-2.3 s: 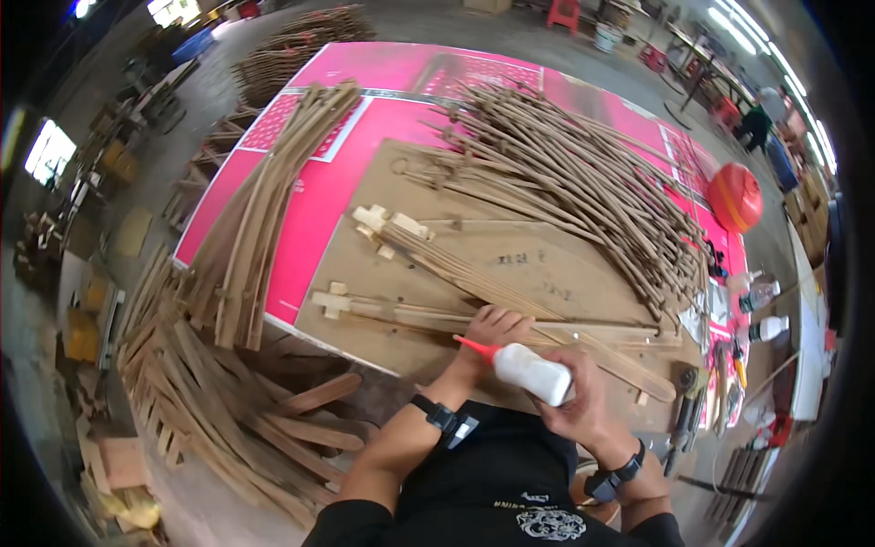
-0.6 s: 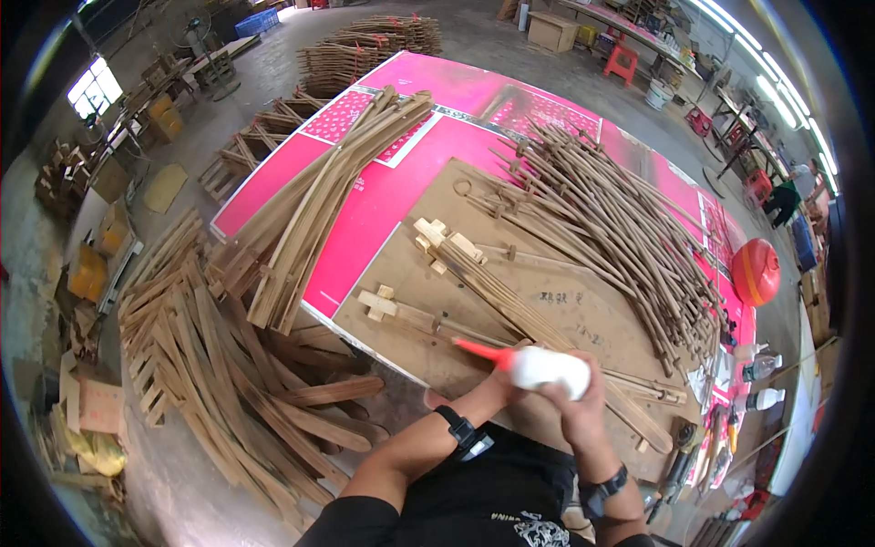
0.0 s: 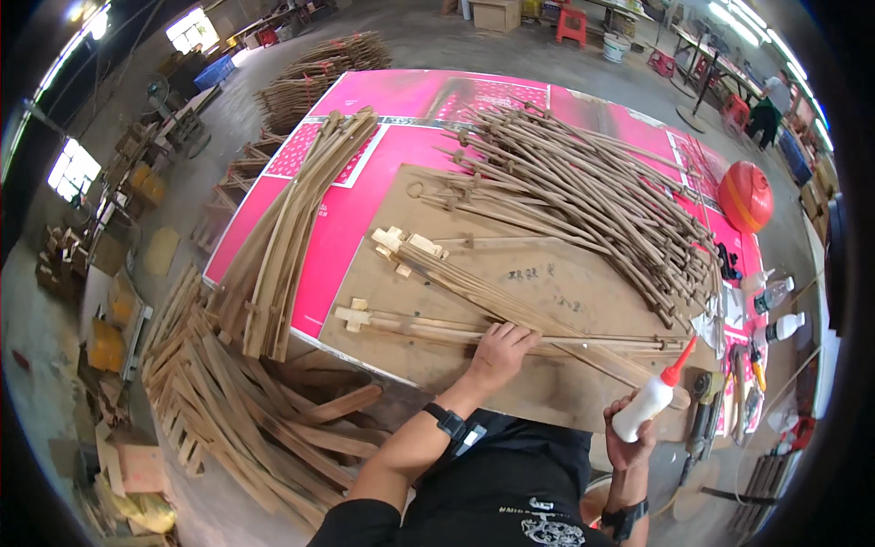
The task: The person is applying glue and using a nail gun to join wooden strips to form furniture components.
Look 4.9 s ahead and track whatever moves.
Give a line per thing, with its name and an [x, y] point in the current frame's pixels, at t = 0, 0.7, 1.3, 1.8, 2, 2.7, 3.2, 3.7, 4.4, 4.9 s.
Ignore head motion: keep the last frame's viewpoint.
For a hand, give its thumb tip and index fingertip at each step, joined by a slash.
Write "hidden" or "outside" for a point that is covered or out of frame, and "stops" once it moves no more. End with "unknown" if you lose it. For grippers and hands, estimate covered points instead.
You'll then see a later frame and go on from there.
white glue bottle with red nozzle: [647, 403] [590, 399] stops
yellow pneumatic nail gun: [703, 405] [703, 405] [703, 405] [703, 405] [704, 394] [728, 383] [639, 342] [633, 341] [620, 339] [606, 338]
left hand: [529, 347]/[539, 334] [509, 344]/[521, 335] [510, 339]/[517, 329] [514, 345]/[522, 335] [517, 347]/[525, 336] [524, 350]/[530, 339] stops
right hand: [649, 424]/[635, 390] [559, 407]/[583, 389] [553, 407]/[581, 380] [603, 431]/[632, 397] [679, 413]/[709, 392] [710, 403]/[723, 389] [628, 369]/[631, 342] [621, 365]/[624, 347] [612, 362]/[612, 349] [606, 367]/[608, 353]

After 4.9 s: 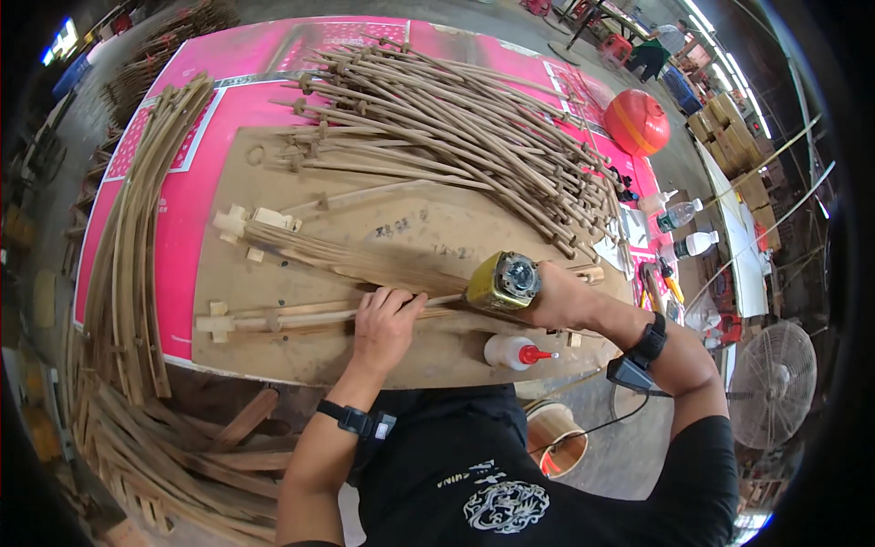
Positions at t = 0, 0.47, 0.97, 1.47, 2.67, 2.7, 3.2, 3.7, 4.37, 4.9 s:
white glue bottle with red nozzle: [511, 353] [511, 353] [511, 353] [511, 353] [522, 357] [522, 357] [520, 360] [531, 354] stops
yellow pneumatic nail gun: [506, 284] [623, 296] [624, 310] [635, 326] stops
thin wooden rod with knobs: hidden hidden hidden hidden [484, 104] [484, 104] [555, 127] [470, 298] [428, 284] [425, 283]
left hand: [419, 312]/[423, 298] [412, 312]/[418, 299] [400, 419]/[421, 401] unknown
right hand: [512, 315]/[510, 297] [618, 328]/[618, 317] [617, 339]/[638, 312] [503, 380]/[518, 342] [489, 383]/[503, 347] [488, 382]/[503, 347] [481, 381]/[495, 346] [489, 374]/[505, 339] [501, 363]/[519, 337] [503, 361]/[521, 336]

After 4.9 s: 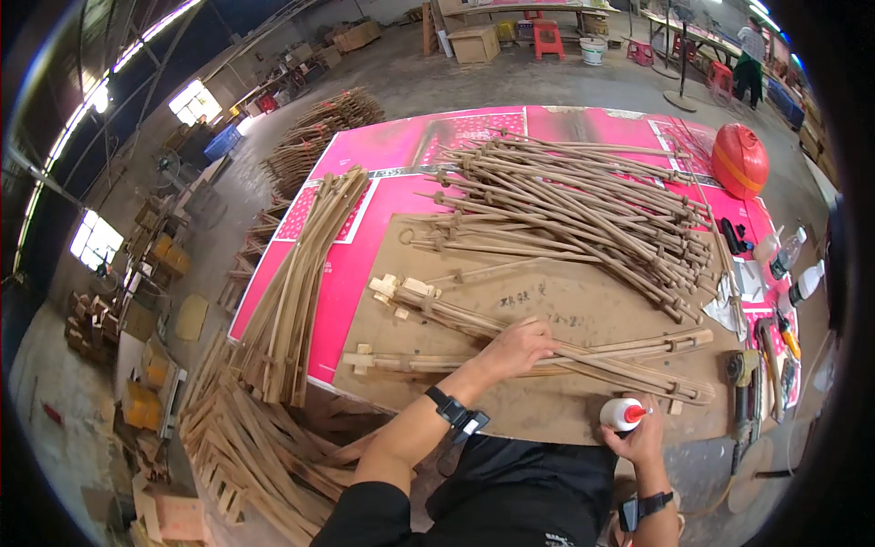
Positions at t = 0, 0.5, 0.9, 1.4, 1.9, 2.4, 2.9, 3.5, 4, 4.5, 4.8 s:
white glue bottle with red nozzle: [622, 413] [621, 414] [622, 417] [620, 411] [619, 415] [617, 414] [631, 417] [626, 418] [685, 466] [707, 445] [705, 435]
thin wooden rod with knobs: [540, 347] [537, 344] [535, 348] [546, 354] [555, 353] [555, 347] [549, 342] [544, 357] [572, 350] stops
left hand: [551, 355]/[557, 347] [545, 355]/[551, 347] [548, 359]/[554, 351] [535, 353]/[545, 348] [531, 352]/[538, 347] [538, 351]/[545, 344] [560, 354]/[567, 345] [542, 356]/[551, 353] [531, 345]/[540, 337] stops
right hand: [606, 427]/[626, 403] [605, 427]/[626, 403] [605, 428]/[626, 404] [595, 430]/[617, 404] [591, 425]/[612, 404] [592, 427]/[612, 406] [616, 440]/[635, 413] [603, 445]/[629, 417] [656, 487]/[685, 470] [682, 458]/[713, 445] [681, 452]/[717, 434]

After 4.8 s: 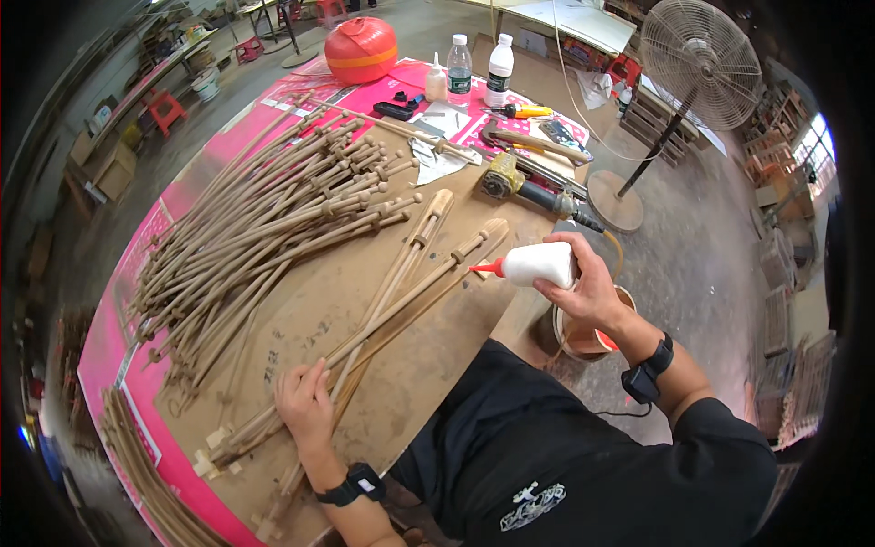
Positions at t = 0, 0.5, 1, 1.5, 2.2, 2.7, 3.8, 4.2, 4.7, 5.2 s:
white glue bottle with red nozzle: [535, 265] [509, 267] [501, 266] [498, 266] [435, 343] [397, 352] [254, 463] [243, 462] stops
thin wooden rod with knobs: [353, 343] [350, 345] [348, 346] [350, 345] [346, 350] [339, 355] [314, 367] [322, 363] [321, 367] [327, 360]
left hand: [324, 376]/[321, 364] [326, 377]/[322, 363] [328, 374]/[323, 362] [329, 372]/[325, 360] [332, 372]/[327, 359] [336, 368]/[331, 357] [356, 365]/[340, 347] [356, 356]/[343, 332] [355, 353]/[341, 334] [360, 355]/[349, 332]
right hand: [537, 287]/[548, 240] [518, 285]/[519, 239] [519, 279]/[514, 236] [519, 277]/[514, 235] [475, 354]/[459, 309] [441, 355]/[423, 315] [321, 439]/[274, 417] [300, 439]/[250, 424] [298, 440]/[249, 426] [300, 436]/[257, 415]

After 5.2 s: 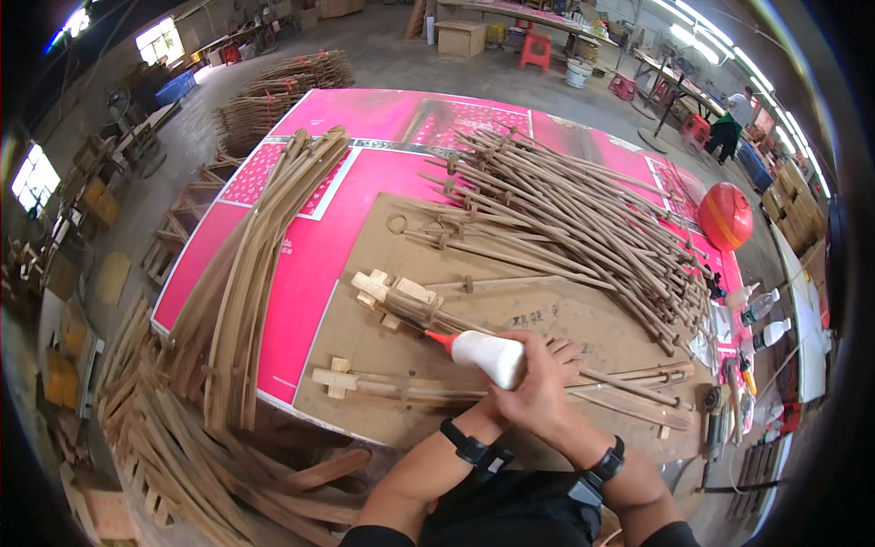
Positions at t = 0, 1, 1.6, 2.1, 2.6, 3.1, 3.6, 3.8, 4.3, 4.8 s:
white glue bottle with red nozzle: [485, 356] [618, 451] [596, 437] stops
thin wooden rod with knobs: [544, 360] [555, 370] [574, 376] [563, 373] [543, 372] [543, 372] [540, 371] [540, 371] [555, 373] [566, 374]
left hand: [567, 385]/[580, 366] [550, 379]/[559, 372] [543, 372]/[554, 364] [544, 374]/[555, 367] [555, 382]/[564, 374] [552, 381]/[561, 373] [554, 382]/[562, 374] [553, 381]/[561, 373] [539, 376]/[549, 370] [552, 379]/[559, 372]
right hand: [493, 380]/[506, 335] [586, 466]/[613, 443] [600, 461]/[625, 430] [656, 419]/[659, 407] [662, 423]/[664, 414] [661, 424]/[663, 414] [662, 423]/[664, 414] [662, 421]/[663, 412] [662, 421]/[671, 405] [700, 421]/[716, 406]

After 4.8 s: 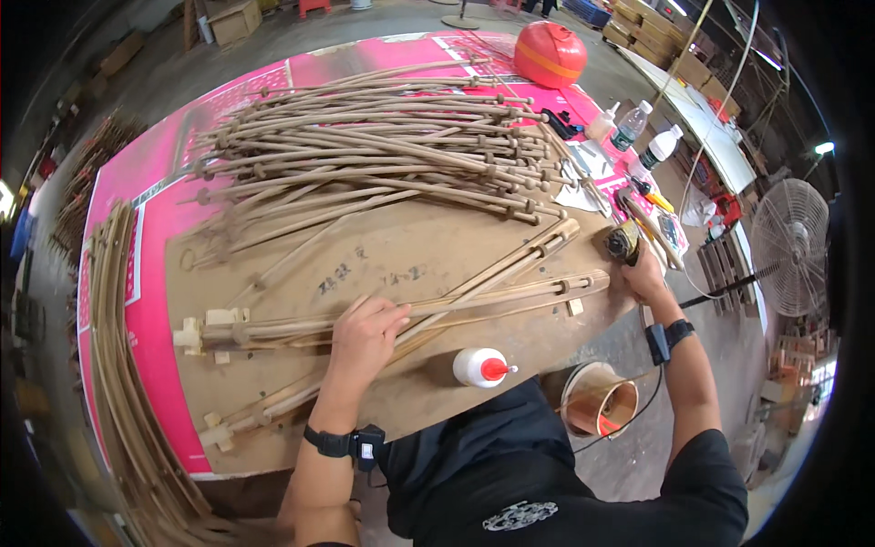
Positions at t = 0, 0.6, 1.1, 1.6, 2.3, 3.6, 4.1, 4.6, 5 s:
yellow pneumatic nail gun: [626, 246] [528, 276] [507, 283] [503, 280] [507, 288] [620, 236] [637, 250] stops
crossed wooden slat frame: [424, 319] [424, 319] [424, 319] [424, 319] [424, 319] [434, 280] [438, 263] [434, 326] [396, 340]
thin wooden rod with knobs: [417, 309] [417, 310] [418, 310] [420, 311] [420, 311] [447, 263] [414, 274] [410, 372] [385, 377]
left hand: [405, 322]/[407, 310] [403, 322]/[408, 312] [409, 322]/[412, 311] [408, 322]/[411, 311] [407, 320]/[411, 312] [380, 336]/[370, 278] [338, 388]/[311, 322] [354, 468]/[313, 407] [347, 494]/[297, 451]
right hand: [625, 267]/[635, 244] [533, 308]/[528, 271] [517, 316]/[508, 295] [520, 317]/[505, 289] [517, 317]/[509, 296] [615, 270]/[620, 240] [537, 339]/[546, 297] [447, 399]/[441, 350] [455, 363]/[462, 322]

